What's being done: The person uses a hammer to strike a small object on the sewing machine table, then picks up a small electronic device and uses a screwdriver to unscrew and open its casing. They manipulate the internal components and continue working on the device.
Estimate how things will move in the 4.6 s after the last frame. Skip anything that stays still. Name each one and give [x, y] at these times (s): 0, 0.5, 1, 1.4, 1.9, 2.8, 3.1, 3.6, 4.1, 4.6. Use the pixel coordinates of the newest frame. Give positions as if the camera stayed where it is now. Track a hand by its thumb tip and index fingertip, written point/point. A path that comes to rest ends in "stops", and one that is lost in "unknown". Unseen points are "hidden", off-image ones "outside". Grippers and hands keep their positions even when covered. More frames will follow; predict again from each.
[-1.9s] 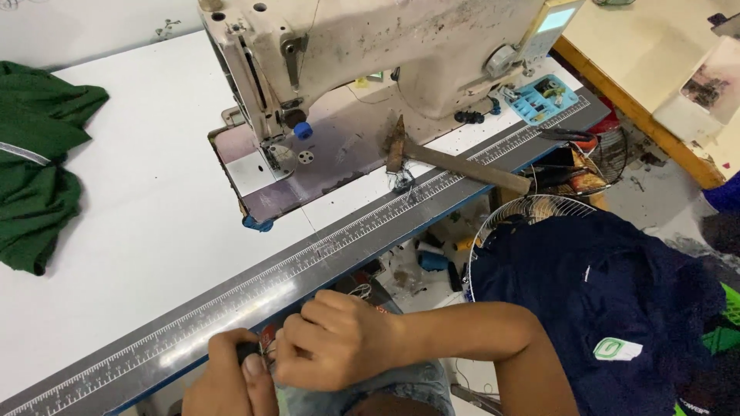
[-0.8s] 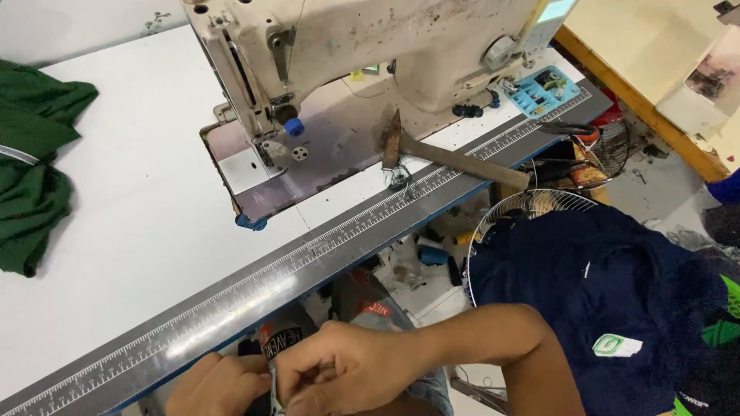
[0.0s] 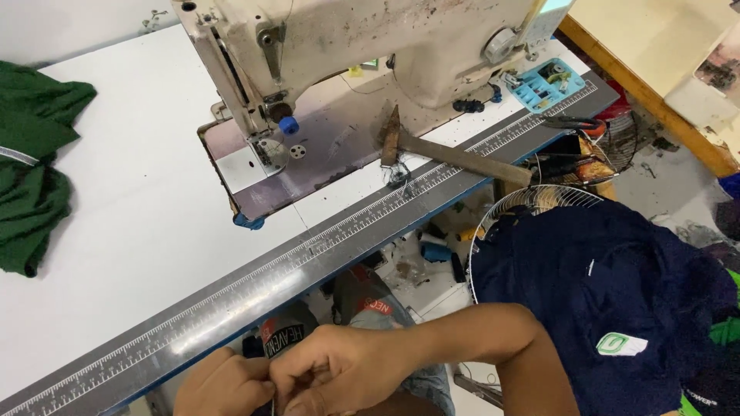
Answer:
small black electronic device with green circuit board: [264, 409] [261, 392] [264, 371] [221, 373] [226, 362] [230, 363] [229, 373] [234, 380] [239, 380] [241, 382]
silver thread snips: [274, 400] [272, 372] [329, 319] [327, 342] [325, 379] [279, 366] [288, 378] [282, 391] stops
left hand: [277, 391]/[268, 397] [282, 385]/[265, 375] [259, 356]/[278, 356] [214, 370]/[233, 352] [216, 353]/[238, 342] [222, 356]/[245, 343] [225, 367]/[243, 353] [232, 374]/[256, 367] [234, 373]/[257, 366] [245, 379]/[263, 364]
right hand: [300, 413]/outside [290, 400]/[301, 397] [266, 371]/[290, 351] [349, 370]/[346, 377] [338, 370]/[310, 382] [307, 371]/[298, 347] [317, 370]/[298, 403] [320, 378]/[292, 385] [315, 383]/[287, 405] [319, 380]/[291, 397]

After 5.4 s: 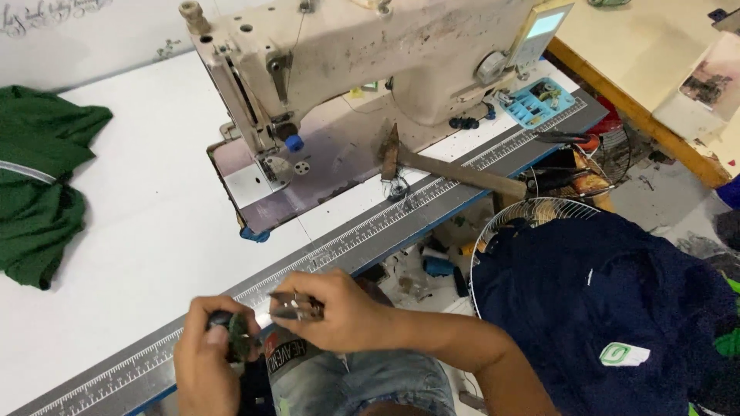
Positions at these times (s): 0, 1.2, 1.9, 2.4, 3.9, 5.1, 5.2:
small black electronic device with green circuit board: [231, 334] [228, 342] [226, 351] [221, 327] [183, 374] [182, 338] [184, 338]
silver thread snips: [294, 307] [279, 351] [273, 350] [259, 340] [256, 375] [227, 352] [236, 349]
left hand: [223, 340]/[244, 314] [208, 333]/[234, 323] [213, 350]/[236, 339] [207, 325]/[228, 307] [150, 374]/[174, 353] [155, 341]/[182, 310] [157, 341]/[185, 310]
right hand: [280, 329]/[279, 313] [303, 355]/[282, 336] [298, 350]/[278, 331] [293, 339]/[269, 320] [285, 379]/[246, 368] [249, 348]/[239, 336] [246, 369]/[270, 337]

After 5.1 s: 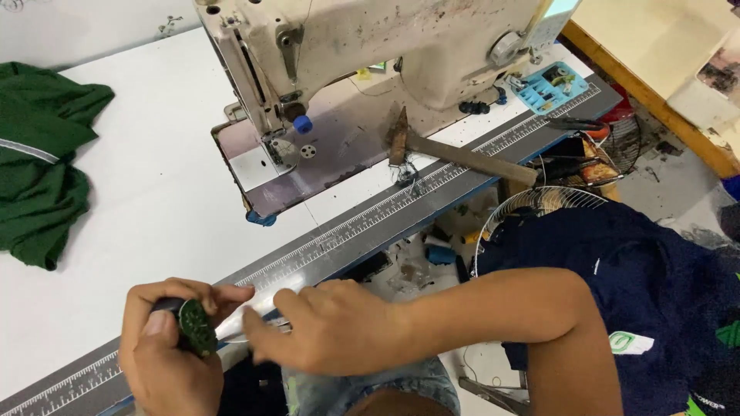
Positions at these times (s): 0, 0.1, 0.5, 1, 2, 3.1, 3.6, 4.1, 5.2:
small black electronic device with green circuit board: [191, 324] [193, 323] [196, 323] [215, 319] [216, 298] [221, 303] [229, 297] [244, 296] [269, 308]
silver thread snips: [237, 337] [246, 335] [234, 337] [249, 335] [277, 354] [283, 294] [270, 332] [292, 346] [306, 283]
left hand: [164, 326]/[190, 295] [166, 326]/[193, 296] [166, 323]/[198, 292] [196, 320]/[219, 288] [191, 272]/[225, 266] [193, 281]/[220, 268] [209, 278]/[237, 271] [230, 269]/[260, 270] [260, 279]/[289, 294]
right hand: [259, 333]/[249, 321] [257, 354]/[279, 323] [262, 318]/[264, 323] [263, 339]/[274, 324] [257, 290]/[264, 295] [260, 315]/[276, 291] [260, 316]/[257, 314] [266, 323]/[274, 318] [276, 350]/[289, 337]

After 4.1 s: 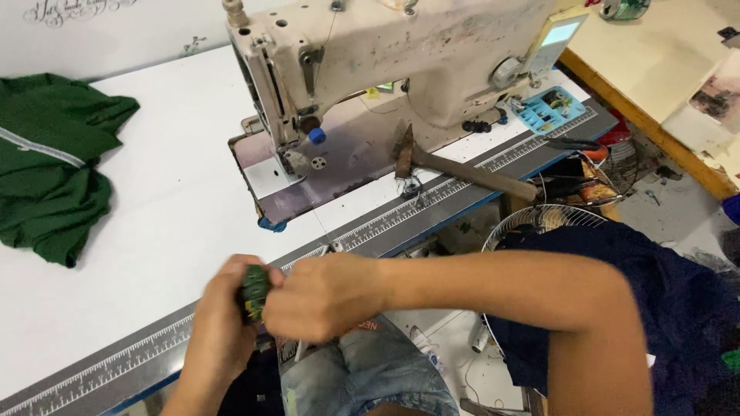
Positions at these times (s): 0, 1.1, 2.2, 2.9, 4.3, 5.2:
small black electronic device with green circuit board: [253, 294] [277, 307] [274, 304] [254, 295] [286, 273] [317, 319]
silver thread snips: [301, 342] [316, 282] [318, 266] [297, 334] [342, 221] [342, 221]
left hand: [241, 267]/[269, 269] [270, 278]/[297, 294] [270, 276]/[299, 287] [233, 272]/[262, 269] [267, 274]/[273, 252] [328, 346]/[307, 305]
right hand: [276, 319]/[284, 314] [285, 345]/[298, 333] [278, 332]/[285, 327] [280, 312]/[274, 308] [303, 284]/[289, 260] [343, 333]/[313, 294]

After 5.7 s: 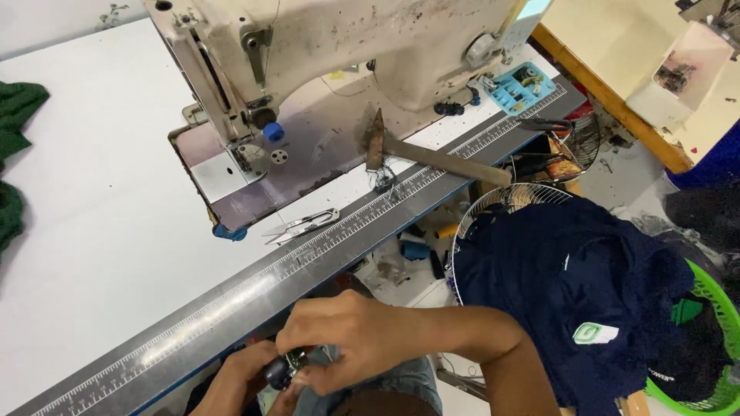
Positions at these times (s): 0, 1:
small black electronic device with green circuit board: [286, 369] [248, 373]
left hand: [302, 387]/[290, 360] [247, 390]/[230, 323]
right hand: [308, 375]/[288, 354] [299, 394]/[273, 357]

